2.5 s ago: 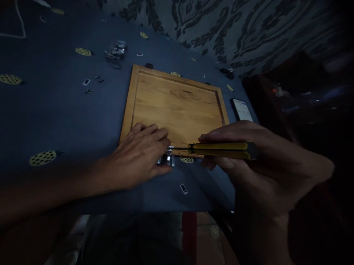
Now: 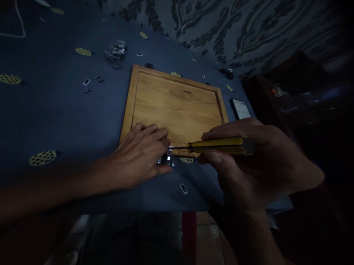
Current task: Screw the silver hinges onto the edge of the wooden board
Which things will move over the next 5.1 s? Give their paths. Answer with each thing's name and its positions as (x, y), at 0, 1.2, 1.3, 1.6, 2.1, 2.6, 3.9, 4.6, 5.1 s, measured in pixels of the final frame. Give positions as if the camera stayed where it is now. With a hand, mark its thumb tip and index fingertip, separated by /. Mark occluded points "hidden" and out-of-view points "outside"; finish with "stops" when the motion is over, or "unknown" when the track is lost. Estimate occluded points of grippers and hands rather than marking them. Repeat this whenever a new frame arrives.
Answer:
yellow and black screwdriver: (215, 146) (215, 145) (216, 142) (213, 140) (214, 148) (242, 146) (220, 143) (221, 147) (216, 149)
right hand: (197, 142)/(208, 141) (193, 144)/(205, 138) (195, 144)/(202, 136) (195, 144)/(198, 134) (189, 150)/(195, 143) (223, 143)/(225, 136) (201, 146)/(201, 134) (202, 146)/(202, 136) (190, 149)/(196, 144)

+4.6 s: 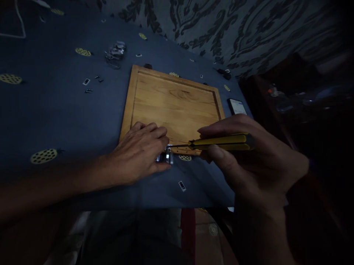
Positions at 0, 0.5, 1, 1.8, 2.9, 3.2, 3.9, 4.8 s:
yellow and black screwdriver: (217, 143) (212, 145) (214, 146) (218, 147) (211, 143) (242, 148) (218, 146) (250, 147)
right hand: (199, 143)/(199, 133) (187, 146)/(194, 141) unknown

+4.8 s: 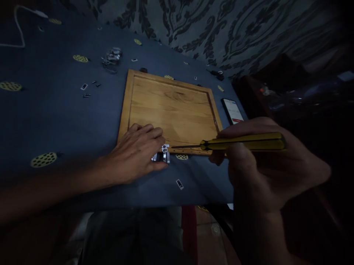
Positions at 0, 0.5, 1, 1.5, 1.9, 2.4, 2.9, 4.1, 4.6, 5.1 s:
yellow and black screwdriver: (237, 143) (221, 146) (212, 146) (211, 138) (214, 130) (210, 130) (211, 136) hidden (211, 136) (208, 136)
right hand: (215, 142)/(218, 132) (206, 144)/(206, 138) (190, 145)/(201, 140) (202, 143)/(207, 123) (211, 134)/(220, 102) (209, 131)/(214, 106) (200, 138)/(216, 124) unknown

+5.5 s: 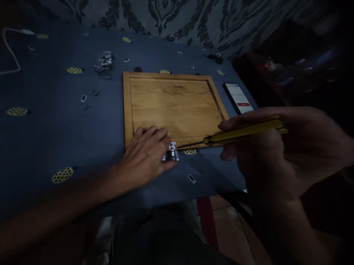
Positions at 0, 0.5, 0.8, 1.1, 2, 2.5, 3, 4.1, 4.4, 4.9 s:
yellow and black screwdriver: (238, 133) (220, 137) (218, 138) (216, 139) (215, 138) (221, 137) (220, 141) (211, 145) (212, 136) (215, 138)
right hand: (238, 127)/(243, 116) (221, 133)/(224, 122) (216, 139)/(223, 124) (208, 142)/(220, 124) (203, 139)/(214, 124) (221, 135)/(223, 121) (215, 141)/(219, 125) (210, 149)/(210, 132) (211, 138)/(211, 123) (204, 140)/(228, 127)

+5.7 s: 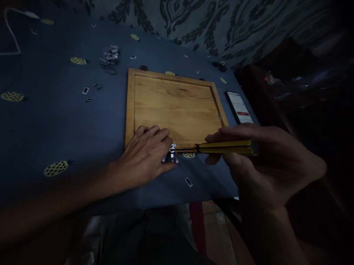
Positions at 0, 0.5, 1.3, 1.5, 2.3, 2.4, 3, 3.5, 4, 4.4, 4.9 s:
yellow and black screwdriver: (220, 148) (230, 143) (219, 145) (219, 148) (226, 145) (225, 145) (221, 149) (241, 144) (229, 145) (223, 154) (220, 148)
right hand: (218, 147)/(231, 129) (225, 140)/(232, 128) (214, 147)/(223, 133) (208, 142)/(220, 139) (219, 143)/(231, 135) (217, 143)/(230, 132) (215, 148)/(230, 138) (241, 140)/(256, 134) (223, 143)/(249, 133) (214, 154)/(223, 142) (219, 150)/(226, 133)

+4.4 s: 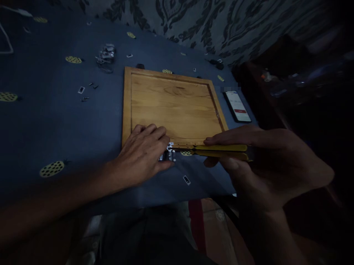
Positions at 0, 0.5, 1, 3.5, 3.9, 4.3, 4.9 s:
yellow and black screwdriver: (217, 151) (214, 145) (241, 140) (239, 146) (240, 145) (241, 145) (239, 149)
left hand: (170, 160)/(163, 150) (170, 160)/(164, 149) (169, 160)/(163, 149) (170, 160)/(164, 148) (170, 161)/(163, 148) (170, 160)/(165, 147) (161, 167)/(157, 141)
right hand: (210, 151)/(217, 139) (214, 147)/(220, 130) (232, 138)/(251, 125) (232, 142)/(238, 132) (233, 142)/(243, 129) (235, 140)/(242, 128) (233, 146)/(248, 133)

